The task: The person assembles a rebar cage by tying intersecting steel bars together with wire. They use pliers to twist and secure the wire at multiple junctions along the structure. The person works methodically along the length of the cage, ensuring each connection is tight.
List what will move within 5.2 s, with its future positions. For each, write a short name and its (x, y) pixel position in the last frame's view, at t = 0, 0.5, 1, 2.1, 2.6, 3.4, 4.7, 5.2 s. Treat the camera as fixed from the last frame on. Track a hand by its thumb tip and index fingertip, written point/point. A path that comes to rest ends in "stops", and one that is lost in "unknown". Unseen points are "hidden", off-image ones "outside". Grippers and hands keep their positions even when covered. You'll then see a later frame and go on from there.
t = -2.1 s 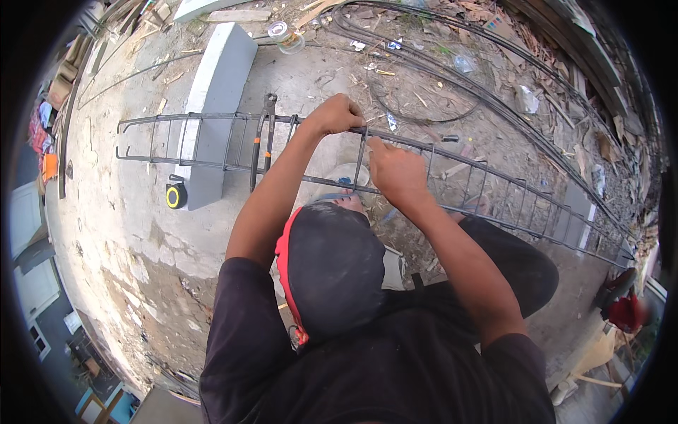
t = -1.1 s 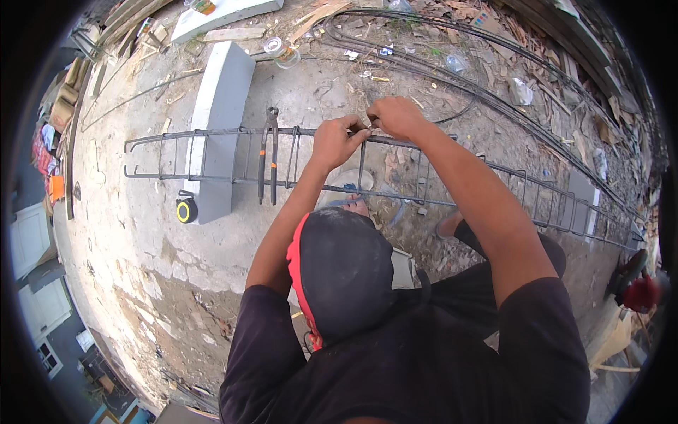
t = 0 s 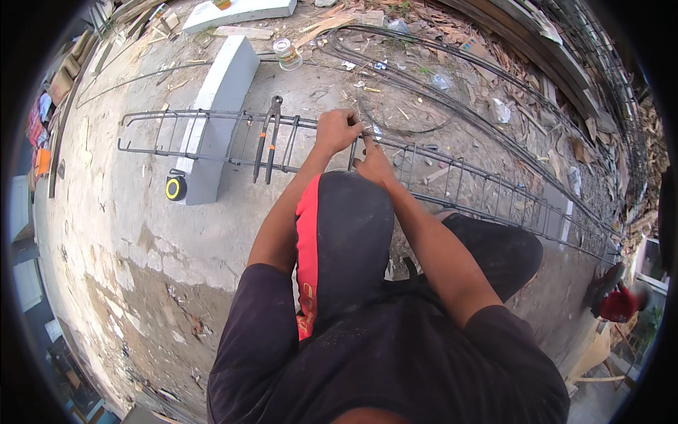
black pliers with orange bands: (269, 137) (269, 137) (269, 137) (269, 137) (269, 137) (245, 118) (399, 103) (409, 103)
thin steel tie wire: (361, 125) (364, 128) (364, 127) (359, 110) (362, 110) hidden hidden hidden
left hand: (359, 126)/(354, 126) (361, 125)/(355, 124) (361, 128)/(358, 124) (366, 128)/(357, 129) (367, 117)/(354, 119) (254, 100)/(248, 107) (375, 66)/(357, 67) (355, 64)/(347, 72)
right hand: (354, 160)/(366, 137) (364, 161)/(366, 142) (369, 162)/(372, 155) (357, 94)/(359, 95) (465, 149)/(445, 156) (462, 205)/(442, 195) (424, 98)/(409, 98) (412, 100)/(396, 93)

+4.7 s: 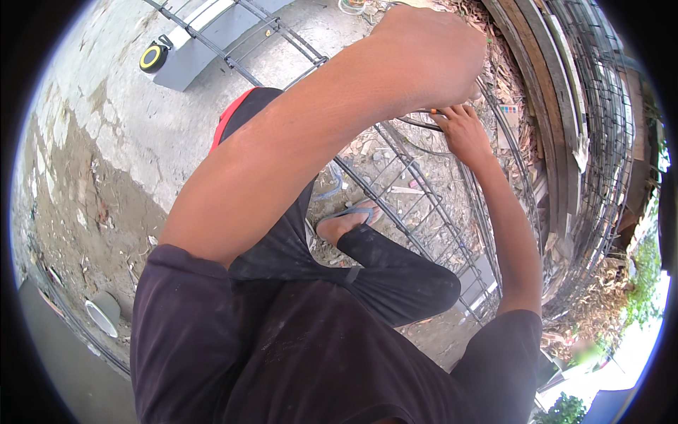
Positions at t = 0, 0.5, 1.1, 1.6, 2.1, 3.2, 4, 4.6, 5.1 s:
black pliers with orange bands: (427, 114) (434, 121) (432, 117) hidden hidden hidden hidden (439, 113) (432, 129)
left hand: (461, 82)/(441, 67) (452, 67)/(434, 64) (433, 63)/(425, 59) (420, 65)/(426, 62) unknown
right hand: (450, 127)/(437, 116) (437, 119)/(428, 103) (440, 121)/(441, 107) (437, 123)/(444, 111) (434, 100)/(436, 90) (417, 105)/(419, 91) (432, 94)/(432, 78) (443, 107)/(432, 85) (435, 137)/(451, 137)

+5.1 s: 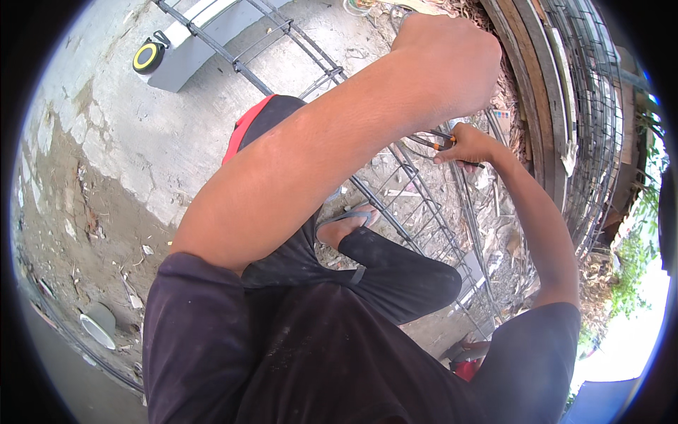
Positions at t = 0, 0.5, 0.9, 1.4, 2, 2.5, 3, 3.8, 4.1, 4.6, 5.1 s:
black pliers with orange bands: (436, 143) (442, 141) (439, 123) (432, 130) (436, 150) (444, 206) (389, 234) (369, 242) (446, 227) stops
thin steel tie wire: hidden hidden hidden (417, 117) (397, 107) (425, 148) (455, 201) (444, 116) (437, 96) (472, 185) (445, 233)
left hand: (468, 75)/(463, 71) (470, 81)/(461, 76) (470, 71)/(457, 64) (473, 78)/(459, 66) (464, 57)/(447, 45) (496, 208)/(478, 171) (551, 176)/(509, 181) (518, 46)/(498, 60) outside/(468, 24) (494, 131)/(482, 145) (434, 202)/(408, 212)
right hand: (440, 152)/(455, 153) (442, 141)/(458, 147) (450, 124)/(450, 106) (448, 139)/(453, 123) (438, 150)/(445, 169) (450, 196)/(423, 204) (385, 253)/(377, 232) (368, 273)/(369, 238) (445, 230)/(438, 225) (452, 232)/(485, 223) (456, 288)/(471, 269)

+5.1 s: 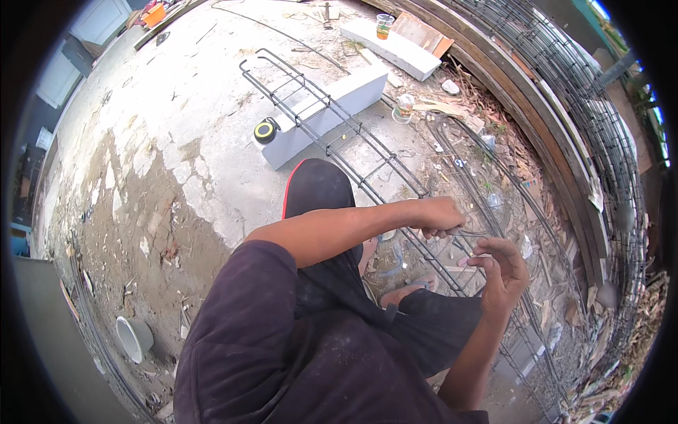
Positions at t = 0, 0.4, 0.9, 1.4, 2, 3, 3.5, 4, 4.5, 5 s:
thin steel tie wire: (471, 233) (487, 248) (506, 248) (497, 261) (401, 208) (393, 221) (404, 217) (406, 217) (415, 210) (404, 222)
left hand: (464, 224)/(447, 235) (475, 260)/(457, 262) (512, 248)/(500, 247) (497, 262)/(467, 261) (419, 188)/(406, 179) (398, 210)/(396, 207) (398, 213)/(396, 210) stops
right hand: (484, 257)/(490, 240) (490, 257)/(502, 245) (502, 265)/(500, 262) (492, 273)/(493, 257) (403, 245)/(393, 239) (387, 234)/(380, 229) (416, 214)/(410, 218) (419, 219)/(415, 220) (429, 208)/(437, 207) (400, 234)/(407, 223)

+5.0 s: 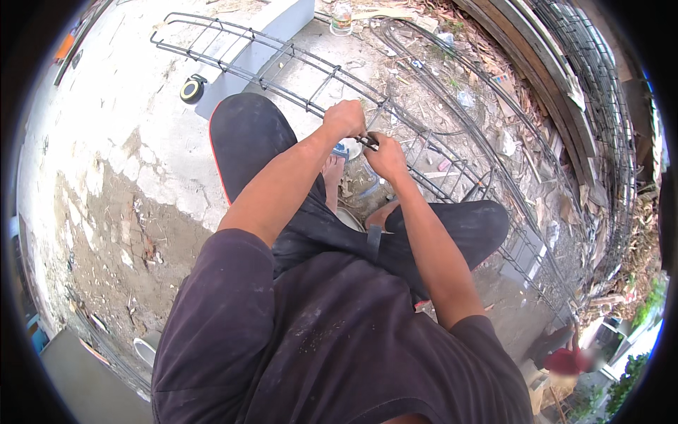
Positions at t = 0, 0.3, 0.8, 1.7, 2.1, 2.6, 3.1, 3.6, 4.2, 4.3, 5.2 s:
black pliers with orange bands: (478, 190) (478, 190) (478, 190) (478, 190) (478, 190) (495, 185) (496, 180) (409, 177) (401, 140) (401, 141) (382, 157)
thin steel tie wire: (368, 136) (370, 128) (368, 143) (375, 135) (364, 139) (358, 148) (357, 159) (378, 163) (375, 151) (375, 153) (367, 148)
left hand: (359, 134)/(358, 127) (362, 133)/(359, 126) (363, 134)/(362, 127) (364, 136)/(361, 132) (358, 139)/(359, 130) (366, 161)/(366, 178) (357, 169)/(345, 160) (366, 164)/(382, 178) (372, 161)/(390, 175) (372, 160)/(389, 175) (367, 153)/(379, 161)
right hand: (366, 150)/(371, 136) (372, 131)/(376, 121) (359, 163)/(368, 150) (383, 134)/(389, 133) (366, 143)/(360, 148) (497, 178)/(503, 184) (484, 188)/(489, 193) (426, 202)/(422, 189) (431, 156)/(428, 132) (428, 157)/(427, 131) (394, 172)/(402, 158)

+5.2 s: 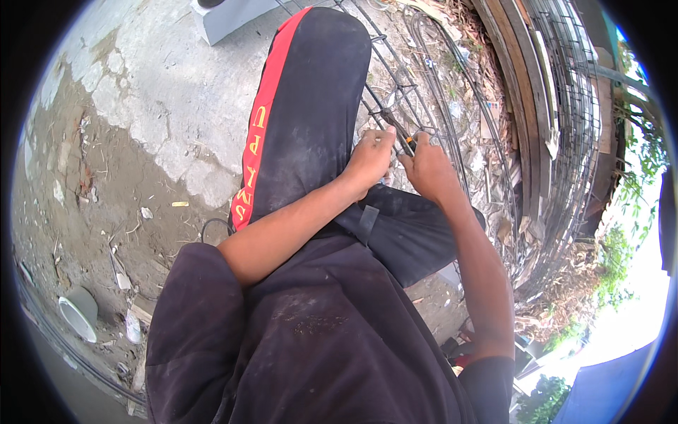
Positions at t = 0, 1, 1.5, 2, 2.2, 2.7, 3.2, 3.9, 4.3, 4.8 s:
black pliers with orange bands: (407, 140) (391, 158) (380, 159) (404, 160) (413, 148) (393, 161) (400, 159) (392, 160) (394, 159) (377, 159)
left hand: (389, 131)/(389, 141) (400, 104)/(386, 115) (392, 127)/(387, 135) (397, 112)/(401, 127) (397, 107)/(405, 125) (402, 124)/(399, 138) (396, 121)/(398, 144) (399, 134)/(397, 149) (399, 127)/(395, 140) (385, 130)/(382, 140)
right hand: (406, 157)/(416, 147) (385, 162)/(376, 178) (376, 165)/(368, 173) (402, 179)/(411, 174) (432, 163)/(436, 158) (383, 181)/(387, 184) (401, 182)/(406, 182) (392, 178)/(394, 179) (392, 180)/(404, 174) (363, 182)/(375, 171)

